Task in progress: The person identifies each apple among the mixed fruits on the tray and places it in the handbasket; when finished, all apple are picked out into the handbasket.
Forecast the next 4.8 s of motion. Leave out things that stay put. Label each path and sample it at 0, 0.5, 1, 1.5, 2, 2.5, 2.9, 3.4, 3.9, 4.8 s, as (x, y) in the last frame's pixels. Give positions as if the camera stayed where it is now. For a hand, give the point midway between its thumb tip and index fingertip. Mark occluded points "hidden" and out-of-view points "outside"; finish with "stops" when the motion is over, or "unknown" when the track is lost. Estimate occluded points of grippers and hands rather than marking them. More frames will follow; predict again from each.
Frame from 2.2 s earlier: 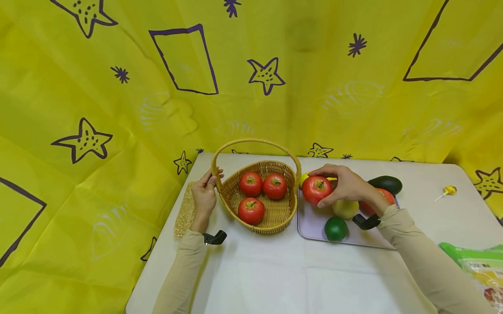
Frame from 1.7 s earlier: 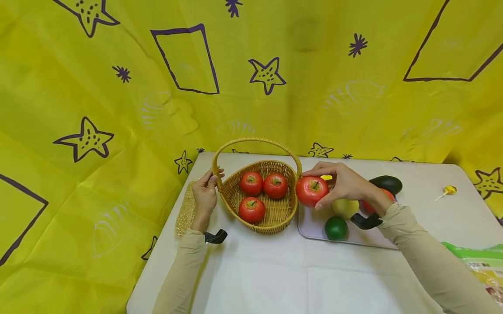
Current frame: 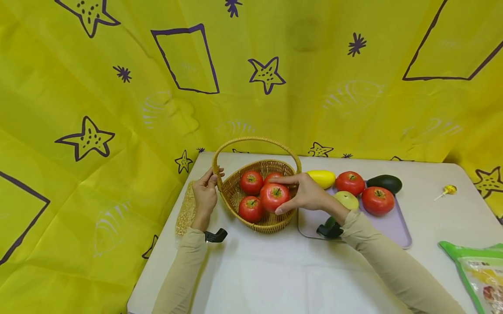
red apple: (275, 198) (275, 204) (274, 207) stops
right hand: (277, 197) (275, 203) (275, 208) (275, 209) (273, 210) (273, 210) (273, 208) (288, 205) (331, 192) (379, 194)

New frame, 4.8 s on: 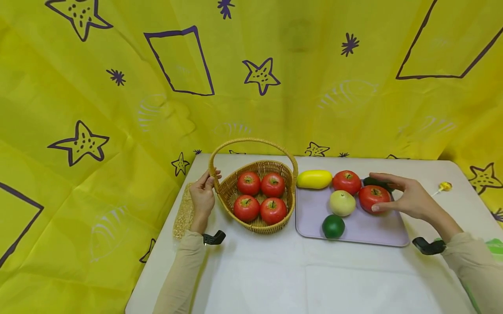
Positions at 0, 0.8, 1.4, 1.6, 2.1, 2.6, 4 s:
red apple: (374, 199) (373, 207) (373, 213) (374, 209) (349, 197) (314, 195) (270, 195)
right hand: (376, 192) (376, 205) (373, 211) (375, 206) (349, 198) (315, 198) (271, 195)

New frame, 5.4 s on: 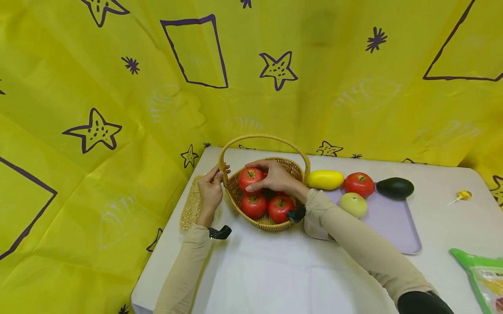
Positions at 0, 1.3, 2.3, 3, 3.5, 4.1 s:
red apple: (251, 181) (241, 182) stops
right hand: (249, 178) (239, 181) (242, 182) (261, 187) (298, 184) (353, 170)

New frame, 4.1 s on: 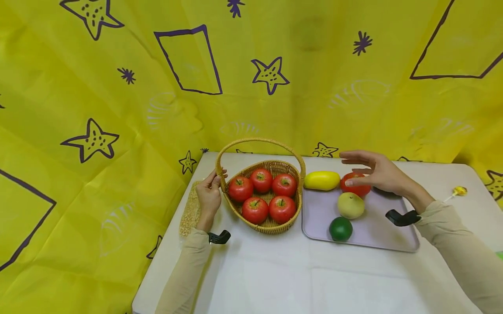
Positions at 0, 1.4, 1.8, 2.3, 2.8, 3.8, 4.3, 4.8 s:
red apple: (355, 184) (354, 184) (356, 181) (358, 177) (354, 175) (332, 186) (310, 193) (286, 194)
right hand: (348, 169) (353, 179) (357, 175) (361, 171) (357, 170) (333, 181) (311, 190) (285, 192)

